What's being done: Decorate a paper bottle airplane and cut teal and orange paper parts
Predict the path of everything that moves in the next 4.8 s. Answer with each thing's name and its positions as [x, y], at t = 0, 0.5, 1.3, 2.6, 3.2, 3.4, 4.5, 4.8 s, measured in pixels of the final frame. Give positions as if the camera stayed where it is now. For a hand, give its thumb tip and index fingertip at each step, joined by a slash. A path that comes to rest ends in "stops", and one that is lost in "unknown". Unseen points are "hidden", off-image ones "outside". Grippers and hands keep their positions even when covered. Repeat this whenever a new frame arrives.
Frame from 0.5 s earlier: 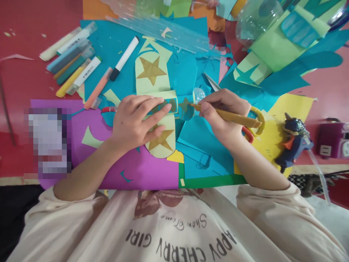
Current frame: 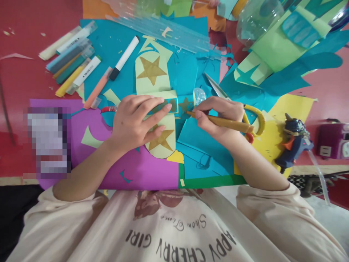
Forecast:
ochre yellow marker: [220, 121] [224, 117] [227, 116] [230, 111] [231, 110] [231, 111] [216, 122] [214, 124]
right hand: [195, 111]/[195, 120] [200, 105]/[198, 115] [203, 103]/[201, 114] [206, 98]/[202, 111] [206, 97]/[204, 109] [205, 97]/[204, 109] [192, 113]/[191, 118] [190, 115]/[190, 123]

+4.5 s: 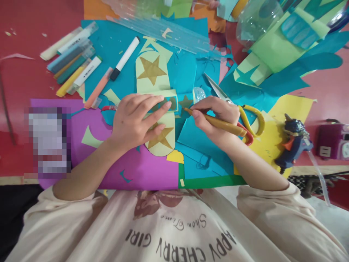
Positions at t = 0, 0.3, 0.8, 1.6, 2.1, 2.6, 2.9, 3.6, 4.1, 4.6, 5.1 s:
ochre yellow marker: [215, 122] [214, 124] [216, 122] [216, 123] [218, 122] [212, 127] [213, 127] [226, 121] [237, 97] [228, 84] [229, 84]
left hand: [164, 127]/[174, 106] [164, 127]/[173, 105] [165, 128]/[174, 106] [164, 128]/[174, 105] [165, 127]/[174, 106] [166, 128]/[172, 106] [167, 128]/[173, 107] [165, 126]/[173, 106] [163, 122]/[170, 99] stops
right hand: [192, 113]/[191, 118] [190, 115]/[190, 122] [192, 112]/[190, 119] [192, 113]/[192, 122] [194, 112]/[195, 121] [188, 116]/[190, 124] [188, 117]/[190, 125] [200, 111]/[196, 117] [198, 89]/[205, 97] [180, 84]/[200, 99] [183, 84]/[201, 98]

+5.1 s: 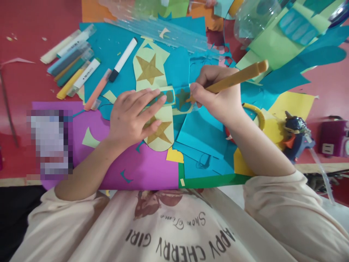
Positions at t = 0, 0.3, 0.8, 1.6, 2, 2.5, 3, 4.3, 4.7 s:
ochre yellow marker: [227, 82] [223, 87] [225, 85] [223, 86] [227, 84] [234, 82] [229, 85] [237, 86] [229, 93]
left hand: [162, 123]/[167, 98] [162, 122]/[168, 99] [161, 123]/[170, 99] [162, 123]/[170, 99] [162, 122]/[170, 99] [162, 123]/[170, 98] [162, 124]/[170, 99] [154, 114]/[167, 94] [156, 115]/[168, 95]
right hand: [181, 83]/[200, 97] [180, 89]/[199, 99] [182, 87]/[200, 96] [181, 91]/[200, 99] [184, 87]/[202, 96] [187, 83]/[205, 95] [186, 82]/[203, 95] [203, 76]/[208, 96] [188, 88]/[202, 97]

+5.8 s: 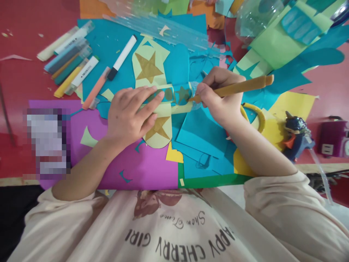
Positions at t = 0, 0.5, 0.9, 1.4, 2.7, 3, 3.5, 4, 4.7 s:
ochre yellow marker: [231, 89] [232, 91] [232, 91] [230, 92] [215, 101] [201, 118] [189, 150] [237, 128] [194, 133]
bottle airplane with gold stars on pale green wings: [151, 98] [151, 98] [151, 98] [151, 98] [158, 76] [153, 81] [175, 79] [188, 100] [193, 98]
left hand: [155, 115]/[167, 95] [156, 115]/[168, 94] [156, 114]/[168, 95] [156, 115]/[168, 95] [161, 125]/[170, 110] [164, 126]/[169, 99] [160, 120]/[147, 78] [147, 104]/[157, 93] [155, 117]/[154, 92]
right hand: [192, 84]/[205, 98] [194, 82]/[203, 97] [192, 84]/[203, 97] [190, 88]/[200, 101] [189, 112]/[211, 75] [175, 127]/[191, 96] [173, 150]/[168, 138] [212, 121]/[209, 112] [175, 131]/[172, 122]

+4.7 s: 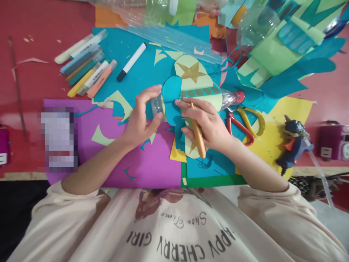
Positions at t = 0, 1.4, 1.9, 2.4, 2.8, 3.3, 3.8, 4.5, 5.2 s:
ochre yellow marker: [198, 132] [231, 88] [225, 73] [227, 79] [212, 84] [205, 91] [205, 92] [214, 84] [224, 100]
left hand: [162, 117]/[162, 93] [171, 113]/[175, 94] [172, 114]/[175, 94] [171, 118]/[172, 95] stops
right hand: [180, 131]/[177, 121] [209, 69]/[192, 82] [188, 59]/[193, 89] [198, 59]/[194, 88] [175, 79]/[189, 98] [171, 92]/[184, 103] [168, 92]/[186, 101] [179, 79]/[196, 95] [196, 90]/[193, 100]

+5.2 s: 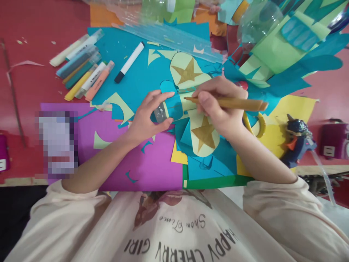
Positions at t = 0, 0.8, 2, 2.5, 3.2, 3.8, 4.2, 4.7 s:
ochre yellow marker: [226, 103] [208, 123] [212, 120] [207, 118] [203, 129] [206, 119] [210, 125] [217, 127]
right hand: [198, 93]/[194, 102] [187, 116]/[189, 121] [188, 115]/[187, 116] [184, 114]/[183, 113] [182, 122]/[183, 129] [184, 115]/[183, 115] [188, 117]/[190, 123] [191, 119]/[197, 128]

